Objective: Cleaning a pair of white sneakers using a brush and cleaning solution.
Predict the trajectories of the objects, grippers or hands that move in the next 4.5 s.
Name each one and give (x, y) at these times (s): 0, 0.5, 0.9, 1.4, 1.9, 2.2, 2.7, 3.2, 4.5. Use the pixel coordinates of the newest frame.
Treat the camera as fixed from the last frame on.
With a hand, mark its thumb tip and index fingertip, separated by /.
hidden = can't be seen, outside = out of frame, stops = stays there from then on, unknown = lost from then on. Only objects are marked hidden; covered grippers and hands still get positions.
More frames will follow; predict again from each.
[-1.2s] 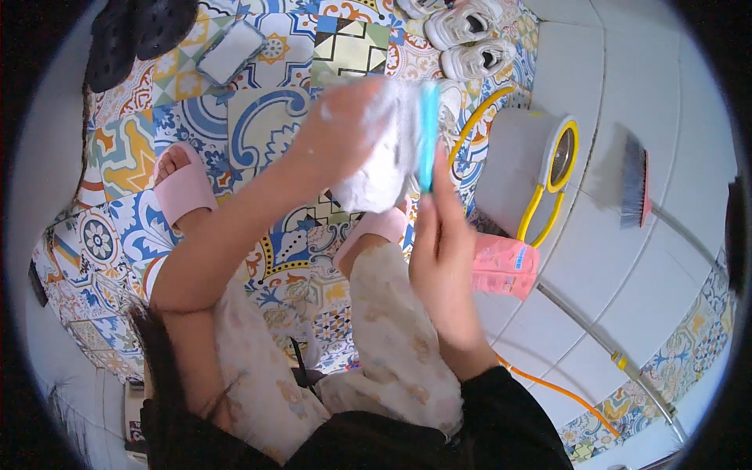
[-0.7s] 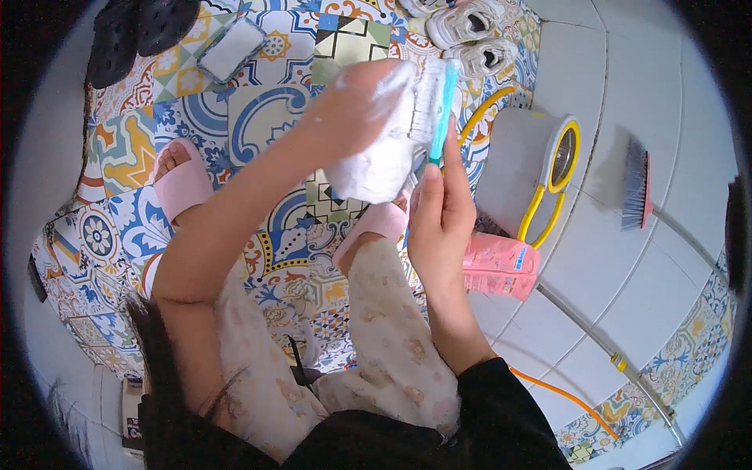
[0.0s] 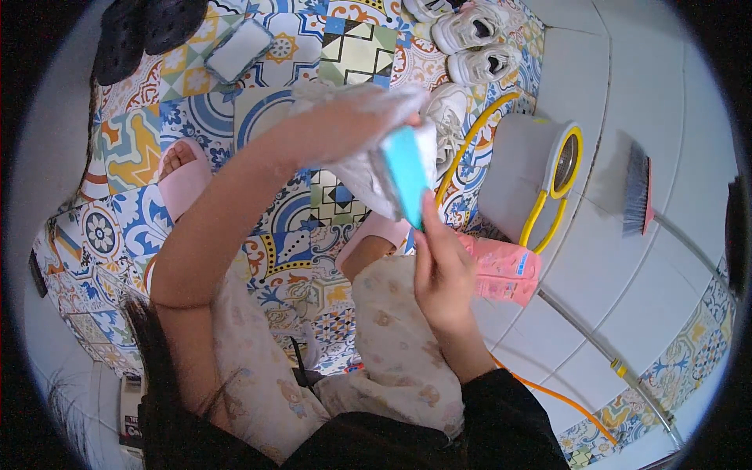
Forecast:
soapy white sneaker: (370, 159) (390, 147) (346, 107) (336, 109) (349, 118) (339, 123) (333, 124) (326, 110) (330, 110)
turquoise scrub brush: (407, 176) (497, 172) (483, 167) (455, 164) (441, 162) (427, 159) (354, 156) (340, 131) (429, 127)
left hand: (406, 99)/(407, 107) (410, 132)/(411, 89) (350, 188)/(359, 173) (334, 174)/(325, 146) (330, 165)/(342, 149) (333, 141)/(335, 133) (336, 141)/(335, 125) (325, 123)/(330, 111) (321, 105)/(322, 110)
right hand: (412, 236)/(422, 196) (481, 220)/(499, 190) (469, 209)/(485, 181) (450, 205)/(459, 179) (438, 198)/(442, 177) (424, 199)/(427, 176) (368, 198)/(364, 164) (349, 177)/(352, 127) (420, 154)/(429, 136)

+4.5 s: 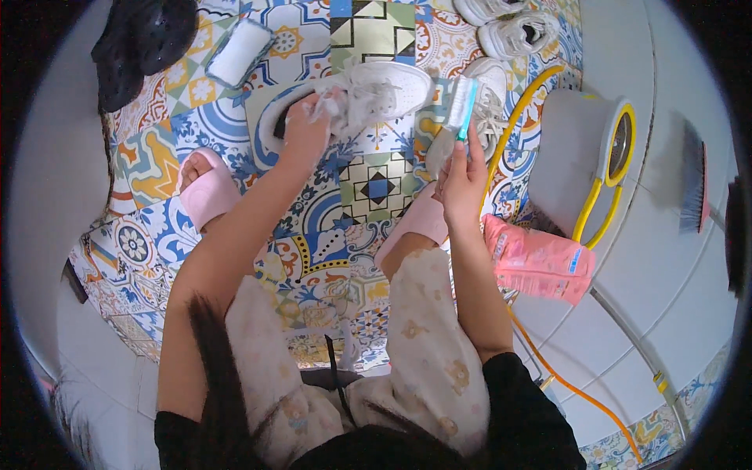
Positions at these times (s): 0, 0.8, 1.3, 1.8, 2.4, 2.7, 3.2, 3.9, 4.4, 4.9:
soapy white sneaker: (350, 101) (353, 100) (344, 99) (340, 103) (340, 107) (345, 104) (350, 104) (347, 104) (375, 92) (373, 66)
turquoise scrub brush: (464, 110) (406, 101) (361, 110) (385, 89) (399, 82) (481, 99) (478, 94) (391, 103) (471, 84) (508, 97)
left hand: (338, 97)/(342, 101) (345, 116)/(344, 98) (340, 106)/(341, 96) (329, 118)/(333, 100) (328, 119)/(332, 98) (325, 149)/(316, 122) (332, 110)/(309, 77) (328, 146)/(313, 79) (349, 123)/(325, 83) (336, 97)/(328, 65)
right hand: (457, 143)/(466, 120) (411, 139)/(412, 107) (386, 151)/(386, 113) (398, 146)/(388, 105) (416, 121)/(413, 87) (475, 126)/(486, 105) (483, 131)/(497, 103) (424, 157)/(417, 110) (466, 120)/(477, 90) (509, 135)/(515, 119)

